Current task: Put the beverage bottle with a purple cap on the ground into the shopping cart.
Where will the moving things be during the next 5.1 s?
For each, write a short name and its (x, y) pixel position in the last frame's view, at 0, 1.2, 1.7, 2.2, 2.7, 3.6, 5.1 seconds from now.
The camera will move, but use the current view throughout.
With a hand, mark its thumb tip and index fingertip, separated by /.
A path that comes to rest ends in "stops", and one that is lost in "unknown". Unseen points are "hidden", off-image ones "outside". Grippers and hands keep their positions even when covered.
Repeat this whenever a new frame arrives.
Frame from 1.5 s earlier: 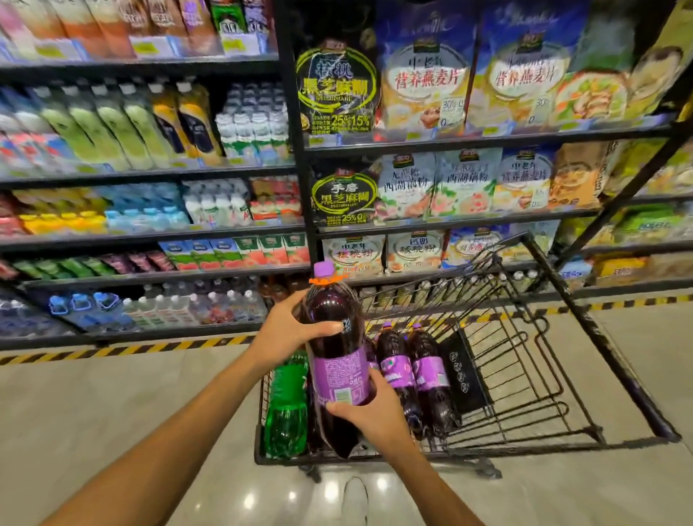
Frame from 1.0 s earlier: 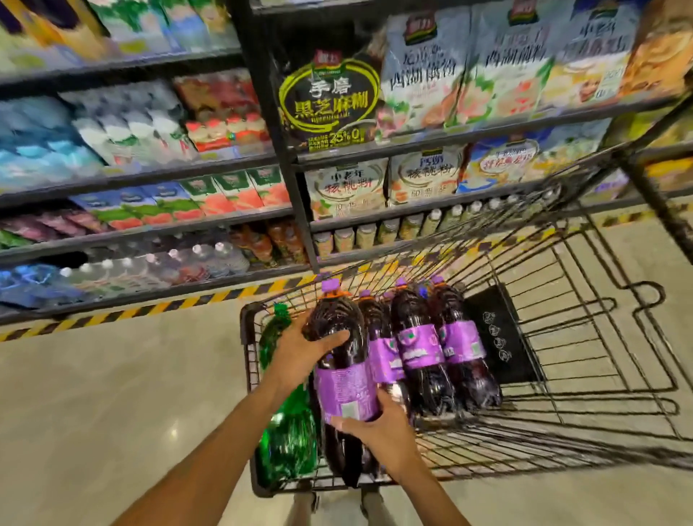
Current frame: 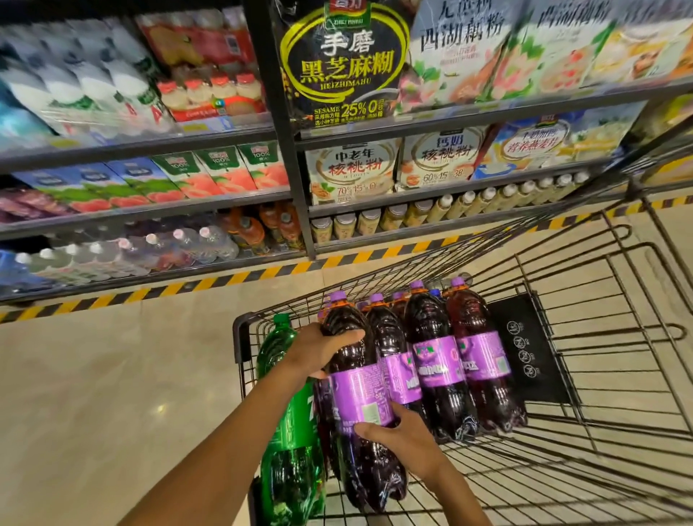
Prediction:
large purple-capped grape soda bottle: (361, 399) (387, 397) (387, 410) (387, 410) hidden hidden hidden
left hand: (363, 334)/(353, 333) (383, 335)/(366, 339) (299, 370)/(289, 320) outside unknown
right hand: (357, 436)/(365, 410) (374, 421)/(394, 408) (391, 412)/(394, 354) (187, 446)/(137, 391) unknown

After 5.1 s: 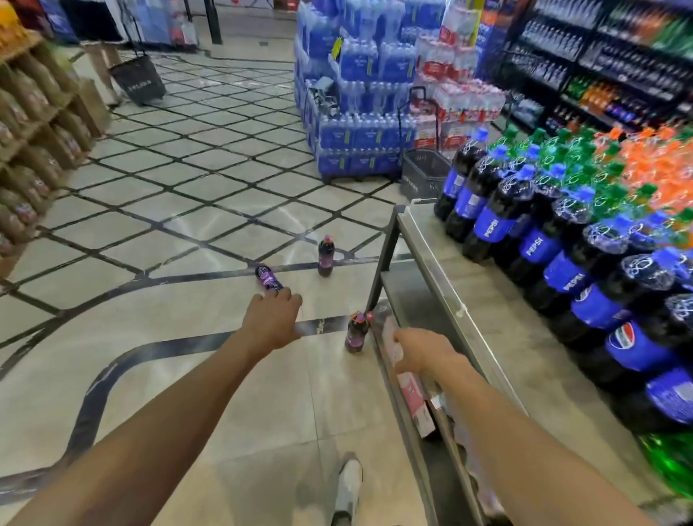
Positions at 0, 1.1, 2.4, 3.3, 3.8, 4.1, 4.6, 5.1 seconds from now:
large purple-capped grape soda bottle: (356, 333) (356, 333) (344, 326) (331, 281) (375, 205) (417, 209) (527, 368) outside
left hand: (307, 328)/(297, 301) (328, 264)/(323, 253) (346, 322)/(341, 309) (335, 256)/(319, 246) (382, 165)/(371, 151) (419, 174)/(422, 152) (531, 317)/(577, 297) outside
right hand: (394, 369)/(397, 343) (380, 286)/(384, 278) (346, 341)/(356, 327) (333, 292)/(342, 282) (364, 225)/(378, 216) (388, 224)/(412, 219) (453, 352)/(500, 375) outside

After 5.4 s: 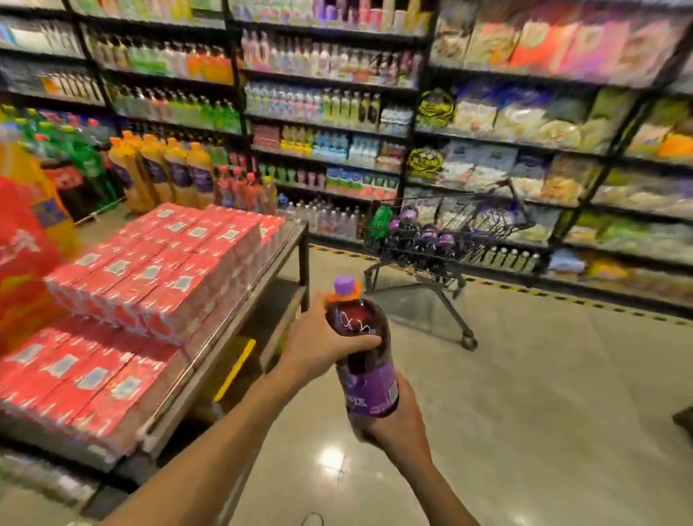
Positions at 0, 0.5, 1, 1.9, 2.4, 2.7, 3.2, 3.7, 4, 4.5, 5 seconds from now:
large purple-capped grape soda bottle: (363, 354) (416, 290) (446, 254) (443, 199) (447, 180) (445, 181) (431, 211) (422, 233) stops
left hand: (380, 342)/(349, 298) (429, 262)/(411, 236) (465, 220)/(450, 204) (456, 167)/(446, 157) (462, 147)/(452, 143) (459, 151)/(449, 145) (446, 174)/(434, 179) (437, 199)/(421, 210) (434, 202)/(421, 205) (424, 206)/(425, 203) (410, 183)/(405, 176)
right hand: (354, 418)/(369, 393) (396, 326)/(415, 317) (431, 277)/(453, 270) (433, 212)/(451, 204) (438, 188)/(455, 184) (439, 186)/(451, 182) (424, 204)/(435, 207) (419, 212)/(428, 222) (418, 215)/(427, 224) (422, 217)/(428, 221) (426, 183)/(427, 181)

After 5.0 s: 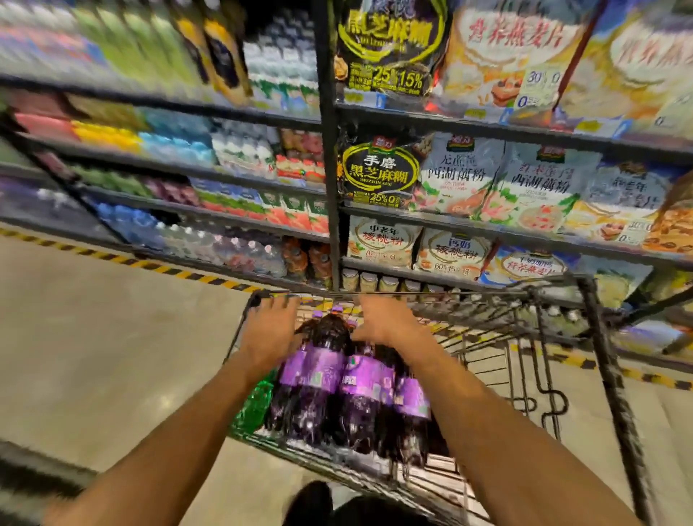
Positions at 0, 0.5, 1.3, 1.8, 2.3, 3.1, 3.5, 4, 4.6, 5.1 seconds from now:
left hand: (303, 333)/(296, 297) (98, 521)/(47, 481) unknown
right hand: (351, 335)/(360, 306) (215, 443)/(208, 378) unknown

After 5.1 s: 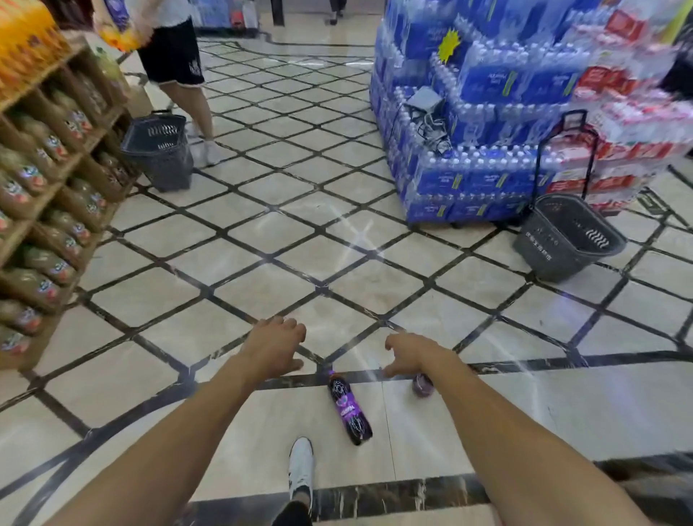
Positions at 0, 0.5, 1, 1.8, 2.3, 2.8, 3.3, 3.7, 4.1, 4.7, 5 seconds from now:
large purple-capped grape soda bottle: (349, 408) (349, 408) (349, 408) (341, 396) (347, 345) (367, 320) (444, 448) outside hidden hidden hidden
left hand: (303, 361)/(301, 335) (298, 370)/(293, 361) (319, 383)/(314, 379) (346, 377)/(337, 375) (350, 320)/(344, 313) (371, 291)/(364, 274) (484, 441)/(497, 387) outside unknown
right hand: (378, 374)/(388, 345) (353, 391)/(365, 382) (345, 416)/(353, 409) (338, 414)/(353, 399) (345, 366)/(363, 347) (352, 350)/(389, 326) (399, 449)/(459, 469) outside unknown

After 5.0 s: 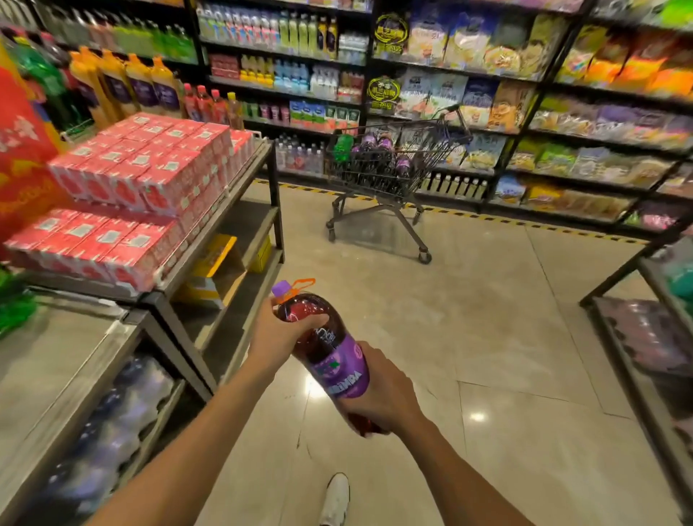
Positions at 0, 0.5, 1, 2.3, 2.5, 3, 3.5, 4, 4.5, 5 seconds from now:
large purple-capped grape soda bottle: (330, 356) (360, 248) (374, 188) (406, 104) (408, 98) (411, 104) (404, 144) (399, 158) stops
left hand: (328, 319)/(295, 296) (359, 220)/(333, 208) (376, 161)/(357, 157) (411, 88)/(400, 86) (413, 81)/(403, 81) (418, 83)/(406, 88) (414, 127)/(406, 135) (408, 143)/(400, 146) (398, 120)/(398, 116) (365, 101)/(354, 96)
right hand: (328, 397)/(347, 353) (361, 276)/(372, 251) (368, 206)/(382, 194) (403, 114)/(411, 108) (404, 106)/(413, 101) (408, 108)/(415, 108) (399, 135)/(411, 142) (394, 147)/(407, 159) (405, 129)/(404, 129) (376, 103)/(372, 99)

